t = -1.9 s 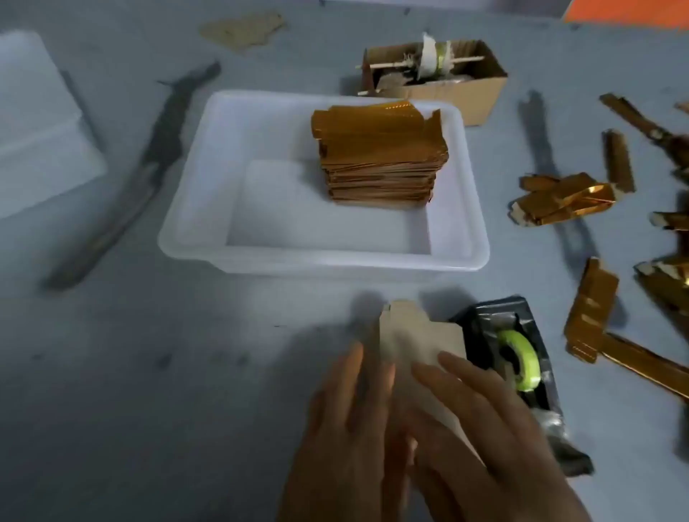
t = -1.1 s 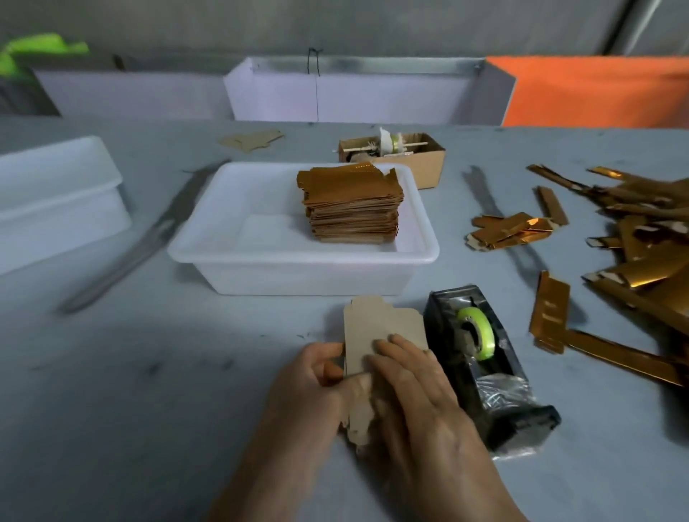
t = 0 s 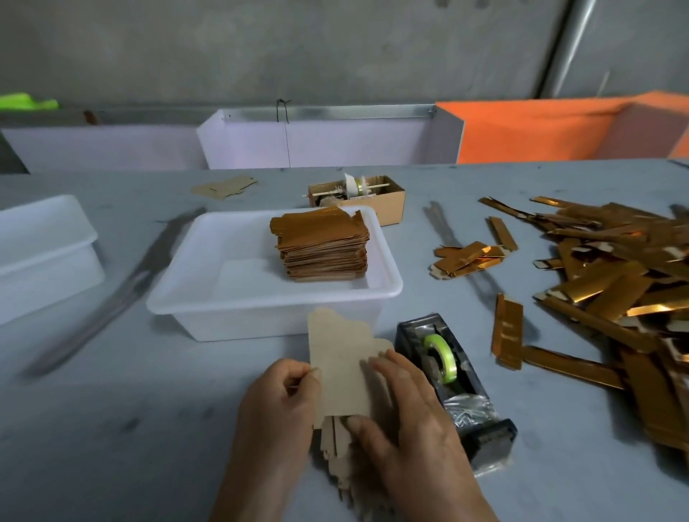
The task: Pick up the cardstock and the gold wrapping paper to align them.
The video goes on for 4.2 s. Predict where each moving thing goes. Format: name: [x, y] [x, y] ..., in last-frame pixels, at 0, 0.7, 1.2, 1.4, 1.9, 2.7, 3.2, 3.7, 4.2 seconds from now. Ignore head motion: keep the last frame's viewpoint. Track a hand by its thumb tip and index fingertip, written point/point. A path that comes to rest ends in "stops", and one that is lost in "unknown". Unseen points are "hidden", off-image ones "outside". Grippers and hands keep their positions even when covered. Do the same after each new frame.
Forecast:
gold-faced cardstock sheet: [349, 366] [356, 292] [365, 309] [356, 313] [361, 324] [367, 317] [366, 314] [373, 317] [409, 359]
left hand: [312, 365]/[316, 380] [329, 291]/[344, 289] [337, 313]/[348, 318] [361, 327]/[366, 311] [377, 328]/[374, 313] [375, 313]/[373, 305] [376, 302]/[372, 298] [380, 307]/[397, 329] [400, 336]/[396, 340]
right hand: [342, 415]/[364, 343] [383, 307]/[373, 302] [392, 318]/[381, 327] [387, 327]/[376, 334] [387, 337]/[381, 330] [388, 314]/[375, 314] [386, 323]/[377, 301] [375, 332]/[369, 281] [409, 330]/[385, 335]

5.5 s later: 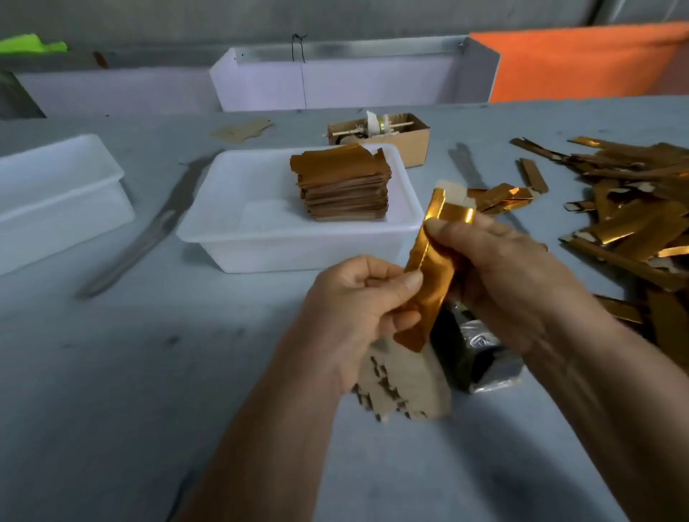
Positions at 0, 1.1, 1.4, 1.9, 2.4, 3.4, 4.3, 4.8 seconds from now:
gold-faced cardstock sheet: [434, 269] [393, 300] [434, 303] [447, 313] [451, 306] [463, 307] [466, 314] [461, 315]
left hand: [422, 279]/[420, 278] [384, 301]/[388, 304] [423, 305]/[425, 304] [433, 307]/[437, 309] [438, 296]/[443, 302] [453, 295]/[457, 295] [471, 309]/[475, 296] [441, 300]/[455, 306]
right hand: [429, 224]/[415, 233] [464, 297]/[467, 301] [461, 299]/[457, 314] [471, 295]/[455, 302] [465, 318]/[469, 332] [483, 306]/[459, 305] [457, 298]/[471, 246] [444, 305]/[475, 271]

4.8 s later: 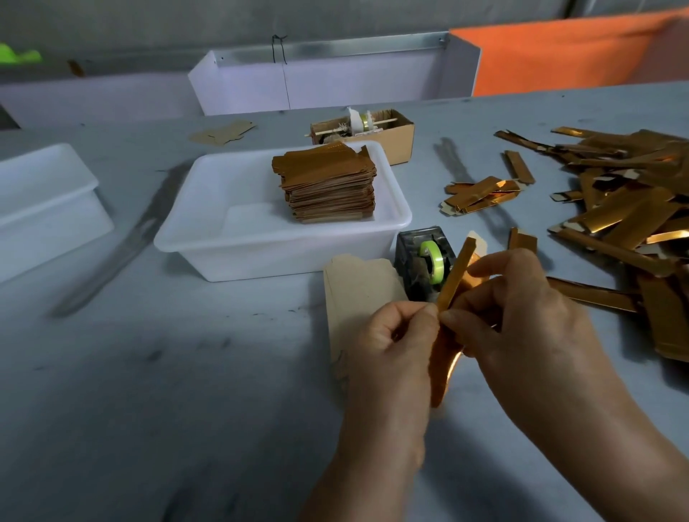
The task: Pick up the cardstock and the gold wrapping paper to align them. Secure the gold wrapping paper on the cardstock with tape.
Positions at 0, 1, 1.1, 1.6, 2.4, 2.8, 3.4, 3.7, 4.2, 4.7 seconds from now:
gold-faced cardstock sheet: [451, 320] [451, 318] [459, 319] [496, 285] [498, 266] stops
gold-faced cardstock sheet: [360, 296] [360, 296] [360, 296] [360, 296] [362, 304] [369, 304] [360, 268] [397, 239] [410, 258] [389, 275]
left hand: [431, 302]/[445, 309] [446, 311]/[442, 311] [439, 316]/[447, 315] [394, 308]/[386, 305] [341, 314]/[334, 323] [354, 313]/[340, 322] [325, 276]/[339, 287] [409, 270]/[391, 258] [409, 277]/[401, 261] [400, 284]/[393, 272]
right hand: [434, 309]/[464, 271] [445, 319]/[425, 296] [452, 325]/[431, 303] [488, 273]/[483, 249] [468, 310]/[457, 306] [445, 317]/[436, 315] [433, 293]/[434, 261] [436, 277]/[417, 269] [430, 283]/[418, 298] [416, 281]/[409, 281]

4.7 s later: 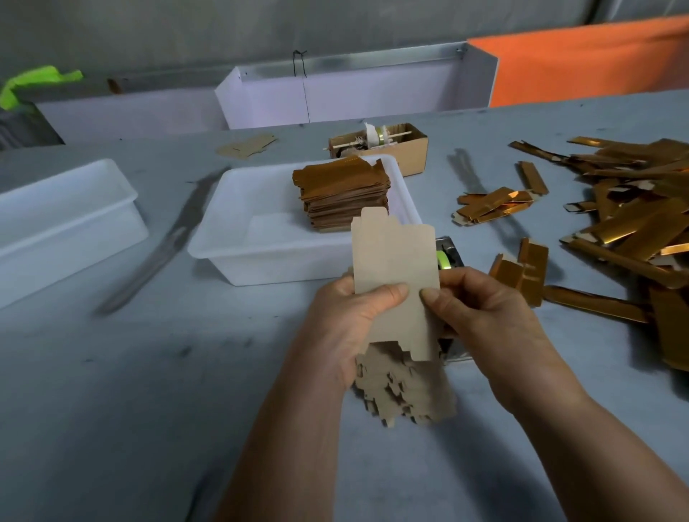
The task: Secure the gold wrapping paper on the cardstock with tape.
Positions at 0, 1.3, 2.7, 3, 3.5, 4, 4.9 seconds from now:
gold-faced cardstock sheet: [395, 283] [413, 303] [450, 327] [450, 324] [449, 333] [399, 312] [442, 314]
left hand: [409, 291]/[402, 279] [431, 298]/[433, 297] [417, 336]/[418, 312] [421, 362]/[414, 333] [432, 325]/[435, 335] [383, 303]/[389, 311] [425, 309]/[433, 312]
right hand: [423, 289]/[417, 288] [430, 287]/[429, 291] [441, 299]/[430, 298] [438, 288]/[424, 300] [449, 273]/[445, 278] [482, 293]/[472, 299] [467, 297]/[458, 303]

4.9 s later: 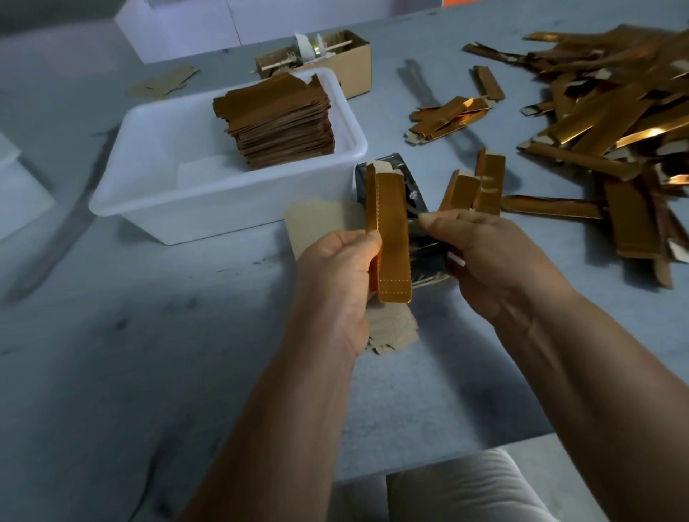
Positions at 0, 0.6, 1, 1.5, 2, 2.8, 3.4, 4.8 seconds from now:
gold-faced cardstock sheet: [390, 234] [411, 229] [419, 232] [415, 236] [414, 241] [409, 254] [446, 180] [457, 195]
gold-faced cardstock sheet: [325, 228] [325, 228] [325, 228] [325, 228] [325, 228] [325, 228] [325, 228] [332, 247]
left hand: [375, 234]/[384, 236] [394, 223]/[401, 229] [408, 222]/[408, 225] [404, 224]/[409, 221] [408, 229]/[416, 226] [402, 227]/[417, 243] [403, 201]/[411, 212] [322, 254]/[306, 264]
right hand: [419, 214]/[410, 223] [427, 243]/[430, 258] [427, 248]/[428, 263] [464, 228]/[445, 231] [420, 229]/[402, 227] [398, 232]/[424, 210] [415, 244]/[435, 238] [461, 163]/[479, 147]

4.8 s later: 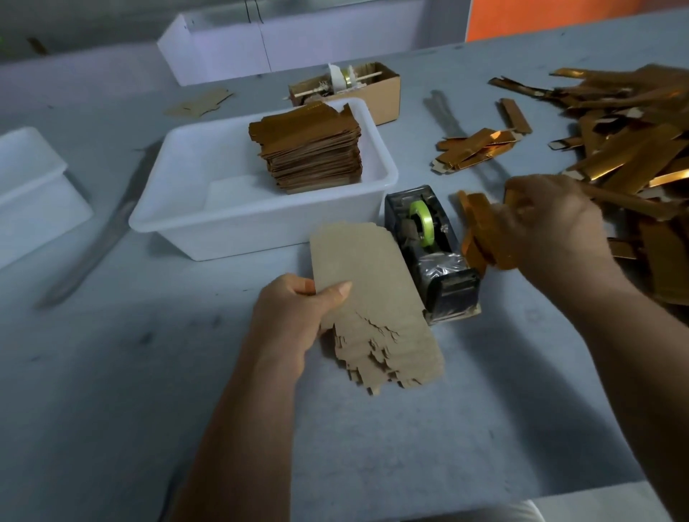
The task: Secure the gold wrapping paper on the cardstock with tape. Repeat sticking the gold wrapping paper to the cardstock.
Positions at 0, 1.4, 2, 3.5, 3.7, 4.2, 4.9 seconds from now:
gold-faced cardstock sheet: [361, 274] [403, 284] [403, 282] [429, 280] [430, 279] [408, 265] [407, 283]
left hand: [350, 281]/[333, 290] [415, 276]/[404, 261] [424, 262]/[434, 281] [397, 332]/[393, 311] [411, 301]/[413, 270] [390, 255]/[397, 261] [390, 273]/[399, 277]
right hand: [494, 199]/[511, 183] [426, 289]/[425, 279] [422, 275]/[411, 265] [417, 256]/[399, 278] [407, 254]/[406, 260] [440, 181]/[424, 219] [444, 260]/[443, 273]

